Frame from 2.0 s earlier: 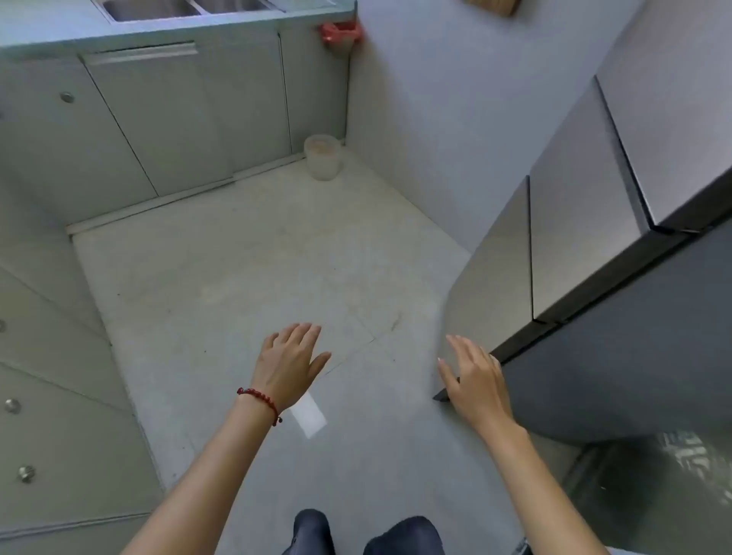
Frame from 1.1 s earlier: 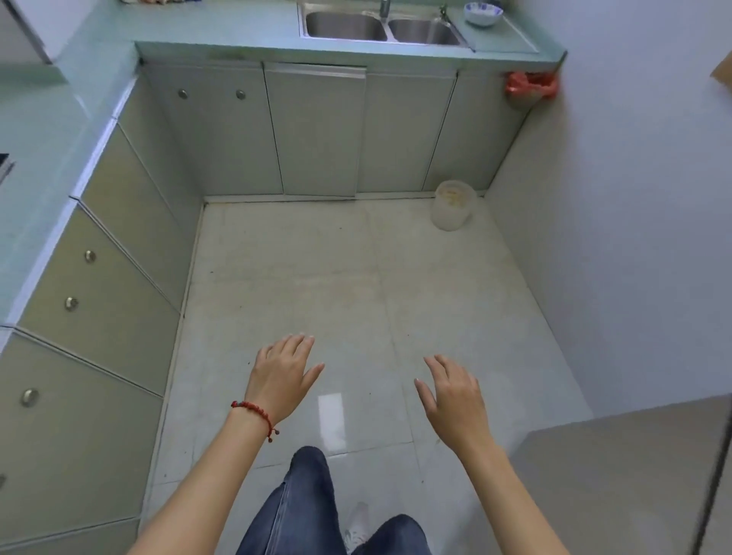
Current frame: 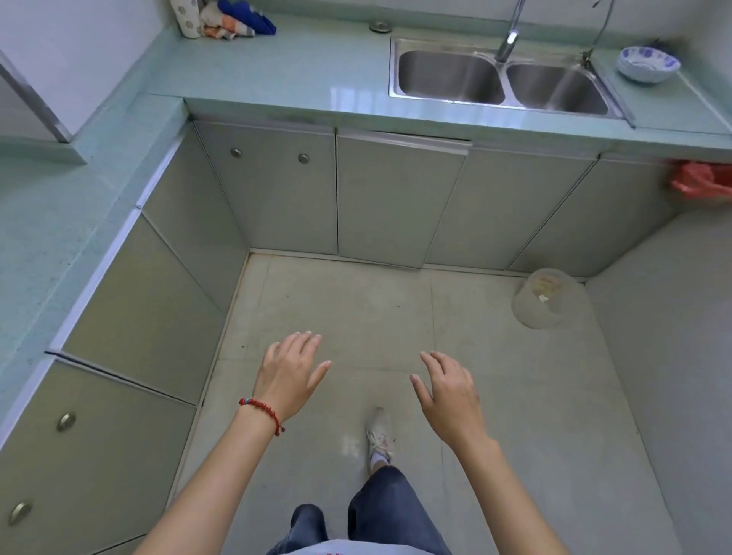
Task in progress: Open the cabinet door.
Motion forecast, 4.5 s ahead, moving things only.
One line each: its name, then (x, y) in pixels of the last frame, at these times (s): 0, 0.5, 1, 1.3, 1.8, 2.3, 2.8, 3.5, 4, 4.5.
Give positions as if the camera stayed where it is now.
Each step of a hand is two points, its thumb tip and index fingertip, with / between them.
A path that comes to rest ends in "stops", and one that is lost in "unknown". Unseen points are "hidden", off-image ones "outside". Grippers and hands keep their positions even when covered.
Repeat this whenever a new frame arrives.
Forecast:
grey-green cabinet door, hinged on right: (199, 217) (199, 217) (199, 217) (199, 217) (199, 217) (199, 217) (199, 217) (205, 206) (211, 188) (219, 182)
left hand: (327, 348)/(312, 354) (345, 245)/(327, 259) (295, 189)/(289, 215) (262, 179)/(252, 193) (208, 187)/(201, 205) (186, 186)/(177, 205) (142, 214)/(142, 222) (137, 207)/(127, 200) (165, 215)/(166, 213) (189, 228)/(198, 227)
right hand: (416, 376)/(423, 366) (419, 255)/(425, 250) (355, 194)/(362, 198) (314, 176)/(321, 181) (244, 160)/(249, 165) (196, 163)/(190, 166) (161, 185)/(157, 189) (149, 191)/(139, 191) (181, 192)/(183, 188) (209, 187)/(217, 185)

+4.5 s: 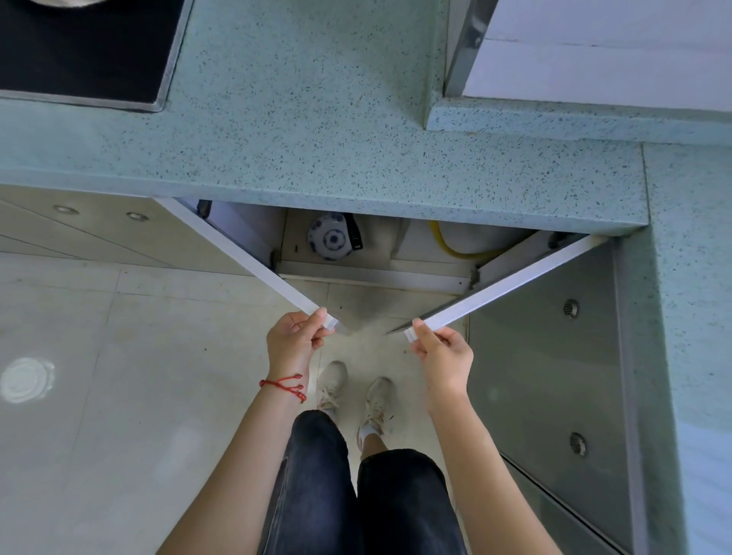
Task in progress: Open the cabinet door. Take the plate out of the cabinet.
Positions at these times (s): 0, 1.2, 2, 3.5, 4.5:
grey-green cabinet door, hinged on left: (249, 266) (229, 303) (219, 312) (187, 292) (187, 292)
grey-green cabinet door, hinged on right: (503, 287) (510, 330) (522, 342) (549, 309) (549, 309)
left hand: (324, 306)/(319, 324) (234, 386)/(218, 404) (184, 402)/(180, 423) (289, 364)/(281, 340) (311, 275)/(305, 260)
right hand: (417, 319)/(425, 330) (495, 421)/(498, 430) (543, 478)/(545, 471) (355, 349)/(364, 324) (353, 275)/(358, 266)

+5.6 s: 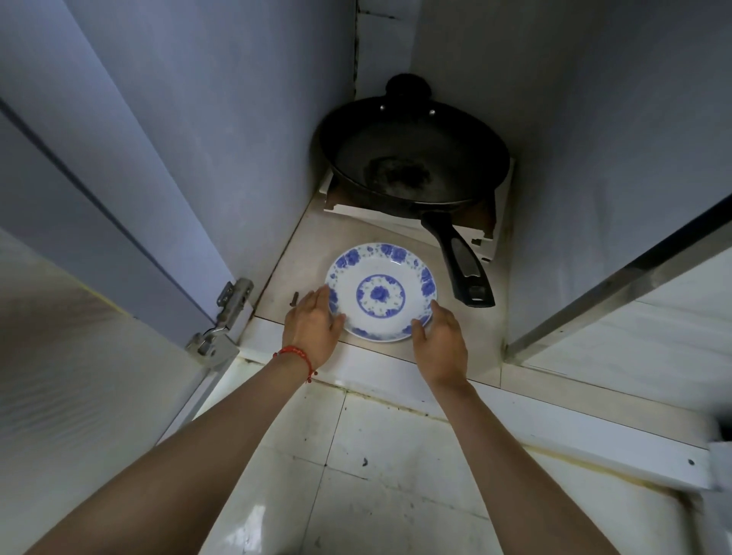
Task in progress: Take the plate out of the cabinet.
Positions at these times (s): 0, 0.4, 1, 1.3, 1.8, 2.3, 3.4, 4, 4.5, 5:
white plate with blue floral pattern: (380, 293) (378, 304) (375, 326) (374, 326) (362, 339) (330, 327) (468, 256) hidden hidden hidden
left hand: (342, 314)/(326, 289) (336, 328)/(320, 294) (331, 341)/(318, 314) (322, 332)/(328, 307) (305, 352)/(307, 320) (254, 340)/(247, 302) (339, 272)/(329, 198) unknown
right hand: (414, 319)/(430, 302) (411, 332)/(427, 313) (412, 347)/(425, 324) (417, 339)/(422, 323) (413, 351)/(417, 334) (400, 342)/(407, 315) (587, 280)/(595, 244) unknown

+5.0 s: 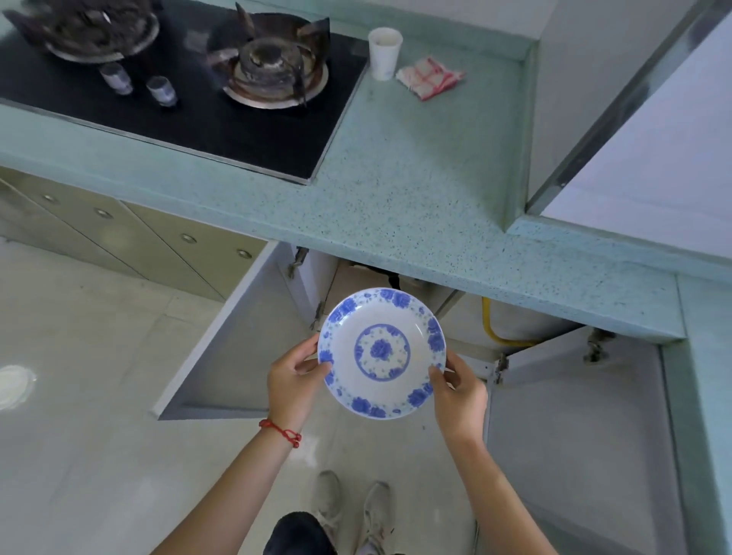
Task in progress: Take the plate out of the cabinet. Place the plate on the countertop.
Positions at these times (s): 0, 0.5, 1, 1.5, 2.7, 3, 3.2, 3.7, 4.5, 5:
white plate with blue floral pattern: (382, 352) (319, 347) (230, 360) (77, 487) outside outside outside outside outside outside
left hand: (332, 361)/(328, 333) (267, 363)/(254, 334) (177, 413)/(149, 386) outside outside outside outside outside outside outside
right hand: (436, 369)/(431, 349) (388, 351)/(375, 326) (299, 335)/(276, 318) (146, 424)/(111, 416) outside outside outside outside outside outside

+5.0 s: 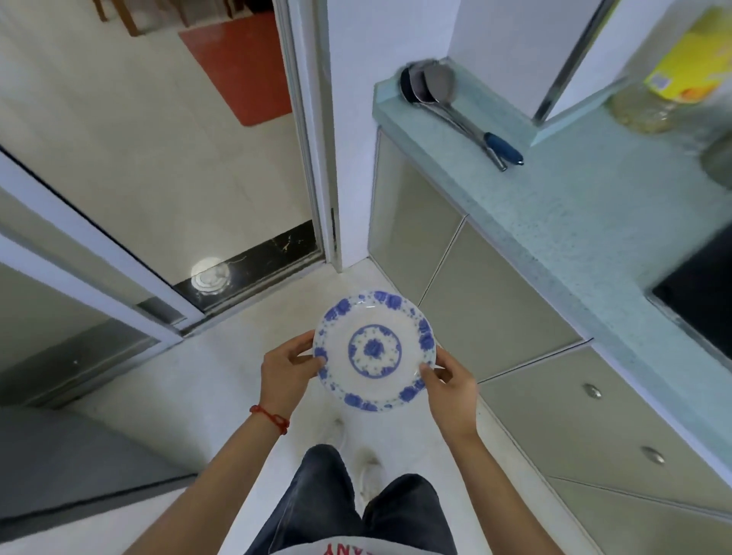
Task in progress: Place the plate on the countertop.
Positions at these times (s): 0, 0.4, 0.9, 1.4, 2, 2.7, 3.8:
white plate with blue floral pattern: (374, 350) (412, 322) (502, 304) (581, 270) (600, 218) (612, 194) (616, 181)
left hand: (329, 356)/(322, 333) (369, 307)/(376, 289) (453, 282)/(470, 261) (530, 251)/(541, 232) (555, 201)/(567, 186) (572, 182)/(579, 170) (578, 170)/(585, 158)
right hand: (424, 364)/(419, 343) (454, 355)/(458, 339) (541, 349)/(546, 332) (625, 307)/(631, 293) (634, 247)/(639, 237) (651, 217)/(652, 207) (653, 203)/(650, 195)

